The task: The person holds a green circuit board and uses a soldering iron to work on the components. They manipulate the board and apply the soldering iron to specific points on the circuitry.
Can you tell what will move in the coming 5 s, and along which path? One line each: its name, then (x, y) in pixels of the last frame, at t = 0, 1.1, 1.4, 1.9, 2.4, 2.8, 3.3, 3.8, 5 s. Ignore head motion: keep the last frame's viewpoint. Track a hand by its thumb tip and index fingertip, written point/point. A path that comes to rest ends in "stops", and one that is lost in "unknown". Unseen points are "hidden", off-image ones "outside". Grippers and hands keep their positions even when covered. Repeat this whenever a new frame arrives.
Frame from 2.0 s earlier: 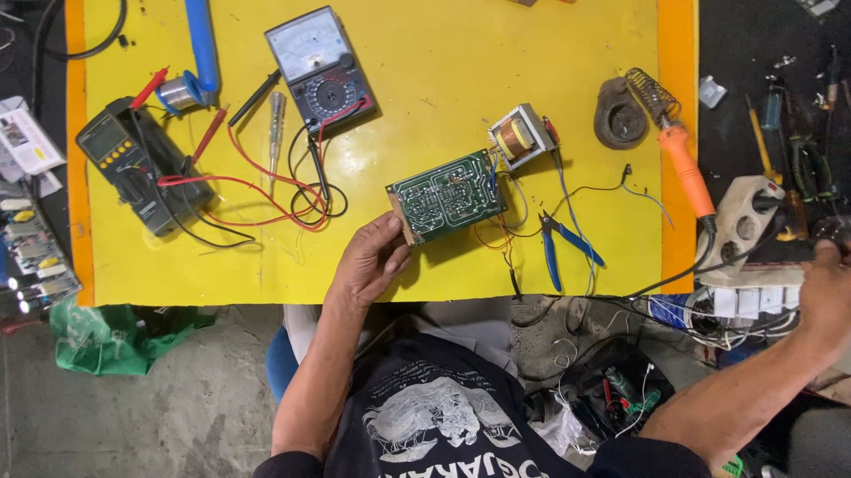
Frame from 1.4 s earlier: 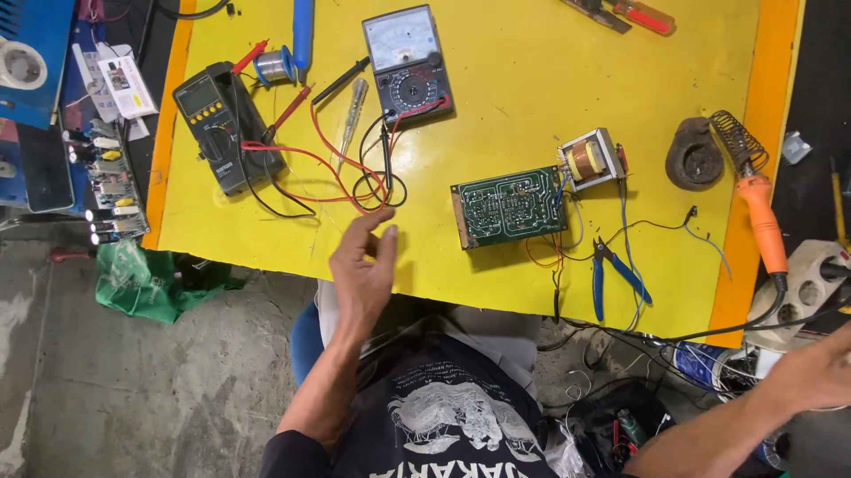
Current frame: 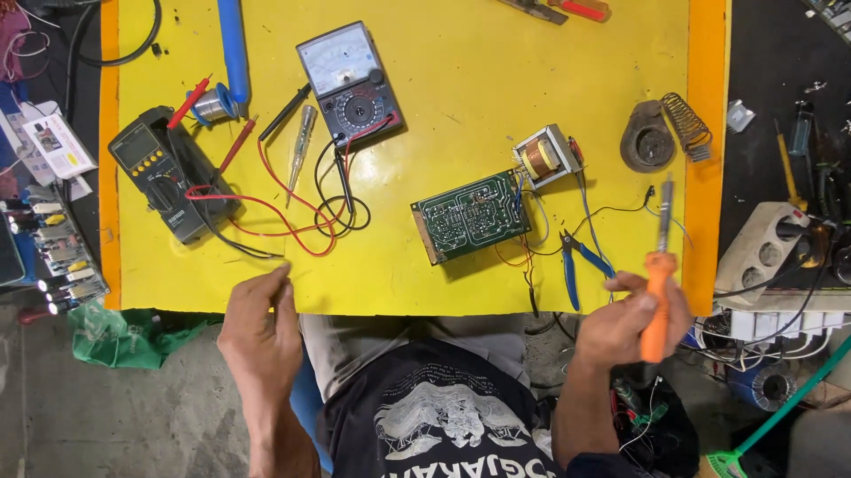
orange soldering iron: (658, 276) (492, 268) (489, 268) (505, 267) (497, 270) (531, 273) (548, 262) (533, 229) (539, 228)
short piece of solder wire: (266, 262) (448, 264) (449, 269) (457, 283) (457, 290) (432, 262) (425, 233) hidden hidden
left hand: (294, 289)/(290, 269) (429, 273)/(442, 261) (435, 280)/(443, 265) (444, 284)/(441, 279) (443, 294)/(440, 291) (417, 265)/(414, 267) (414, 242)/(409, 245) (414, 235)/(416, 237) (426, 242)/(425, 244)
right hand: (650, 295)/(664, 284) (458, 283)/(477, 273) (463, 282)/(479, 274) (478, 285)/(496, 276) (475, 295)/(491, 284) (523, 295)/(536, 277) (545, 274)/(555, 258) (511, 246)/(527, 225) (527, 253)/(545, 229)

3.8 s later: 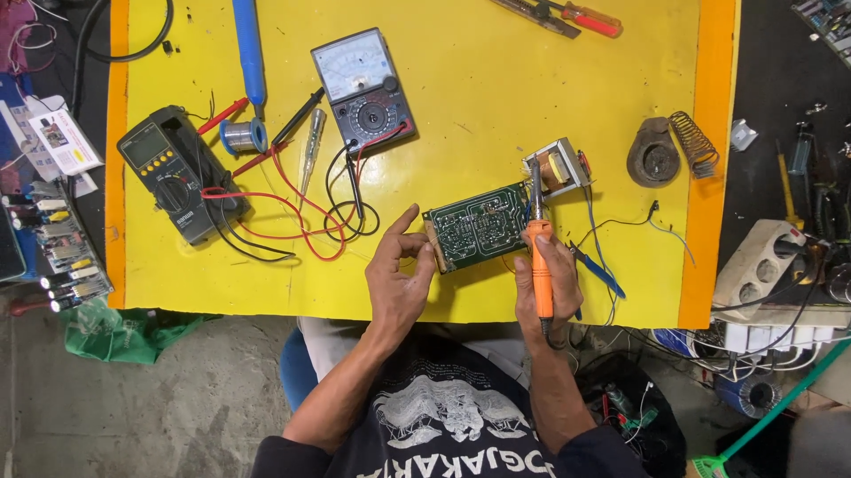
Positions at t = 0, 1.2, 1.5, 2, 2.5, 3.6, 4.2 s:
orange soldering iron: (540, 242) (555, 246) (554, 255) (573, 267) (564, 269) (553, 285) (554, 288)
left hand: (426, 247)/(427, 249) (437, 254)/(436, 257) (437, 256)/(435, 259) (432, 249)/(428, 252) (433, 256)/(431, 258) (442, 262)/(437, 264) (441, 265)/(434, 267)
right hand: (521, 260)/(538, 240) (536, 268)/(555, 245) (536, 272)/(555, 249) (583, 267)/(580, 258) (568, 265)/(572, 259) (557, 281)/(560, 280) (557, 284)/(561, 284)

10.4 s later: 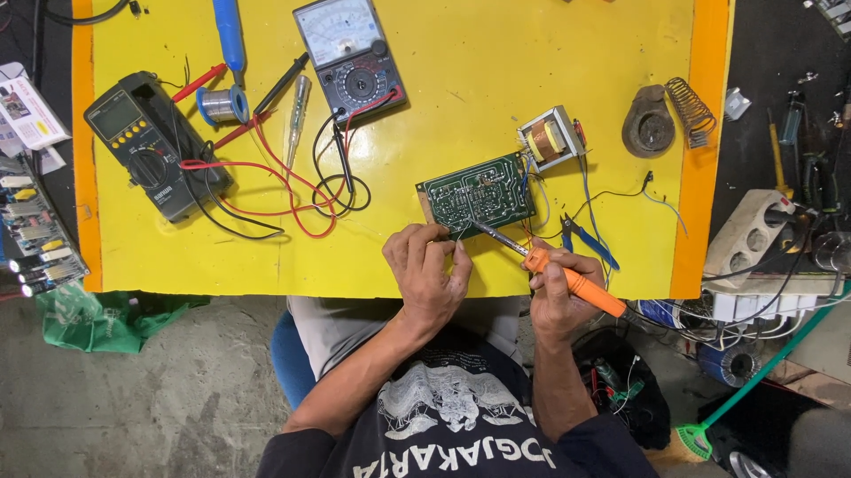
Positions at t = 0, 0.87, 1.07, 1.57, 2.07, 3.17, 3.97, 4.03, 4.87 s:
orange soldering iron: (547, 266) (546, 270) (545, 270) (544, 269) (551, 275) (528, 289) stops
left hand: (455, 243)/(452, 249) (457, 240)/(455, 246) (457, 239)/(454, 245) (457, 238)/(455, 244) (456, 244)/(452, 249) (442, 225)/(445, 221) stops
right hand: (553, 266)/(555, 262) (547, 268)/(551, 264) (547, 267)/(551, 263) (547, 267)/(551, 264) (554, 277)/(559, 274) (523, 292)/(535, 285) (519, 293)/(527, 285) (517, 292)/(526, 284) (520, 288)/(530, 278)

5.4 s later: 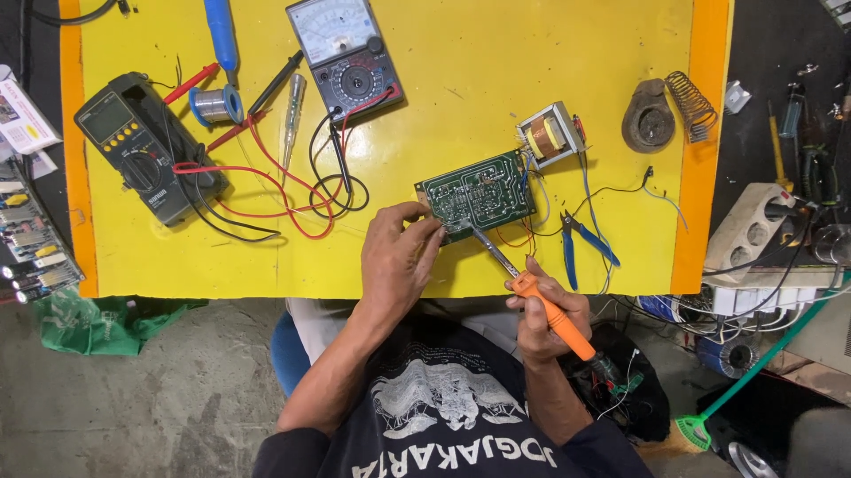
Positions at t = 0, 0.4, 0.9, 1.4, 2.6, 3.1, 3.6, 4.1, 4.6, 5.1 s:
orange soldering iron: (532, 292) (529, 289) (526, 284) (526, 285) (521, 236) (536, 215) (546, 217) stops
left hand: (438, 228)/(438, 223) (430, 239)/(431, 237) (436, 241)/(436, 235) (436, 243)/(437, 236) (414, 241)/(414, 241) (420, 237)/(418, 242) (417, 238)/(416, 239) (416, 223)/(415, 221) (435, 224)/(420, 218) (439, 224)/(418, 196)
right hand: (531, 296)/(537, 288) (526, 293)/(535, 286) (524, 288)/(533, 279) (525, 290)/(535, 281) (491, 251)/(508, 235) (501, 227)/(527, 211) (508, 227)/(538, 214) stops

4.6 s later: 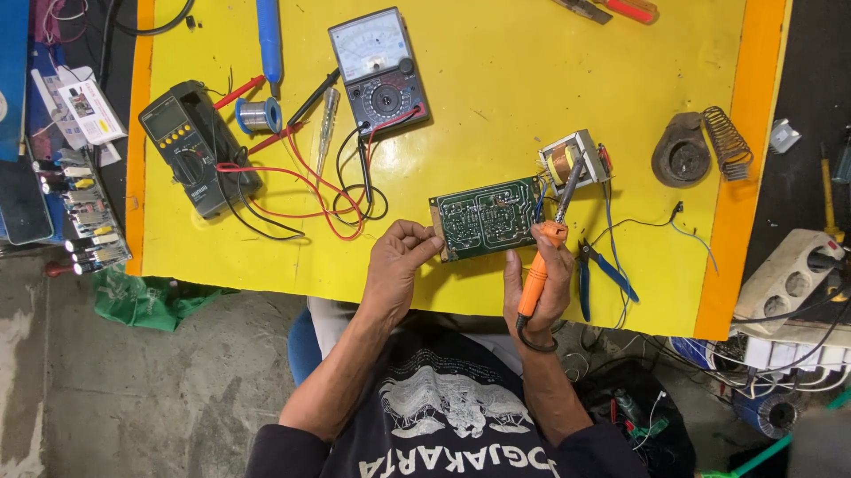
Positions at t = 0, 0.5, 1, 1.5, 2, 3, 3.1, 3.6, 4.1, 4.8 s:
left hand: (442, 242)/(428, 234) (444, 242)/(429, 213) (443, 241)/(428, 215) (444, 240)/(430, 211) (443, 240)/(432, 211) (442, 241)/(434, 212) (442, 241)/(434, 212) (442, 239)/(432, 213) (452, 243)/(440, 211) (455, 244)/(439, 211)

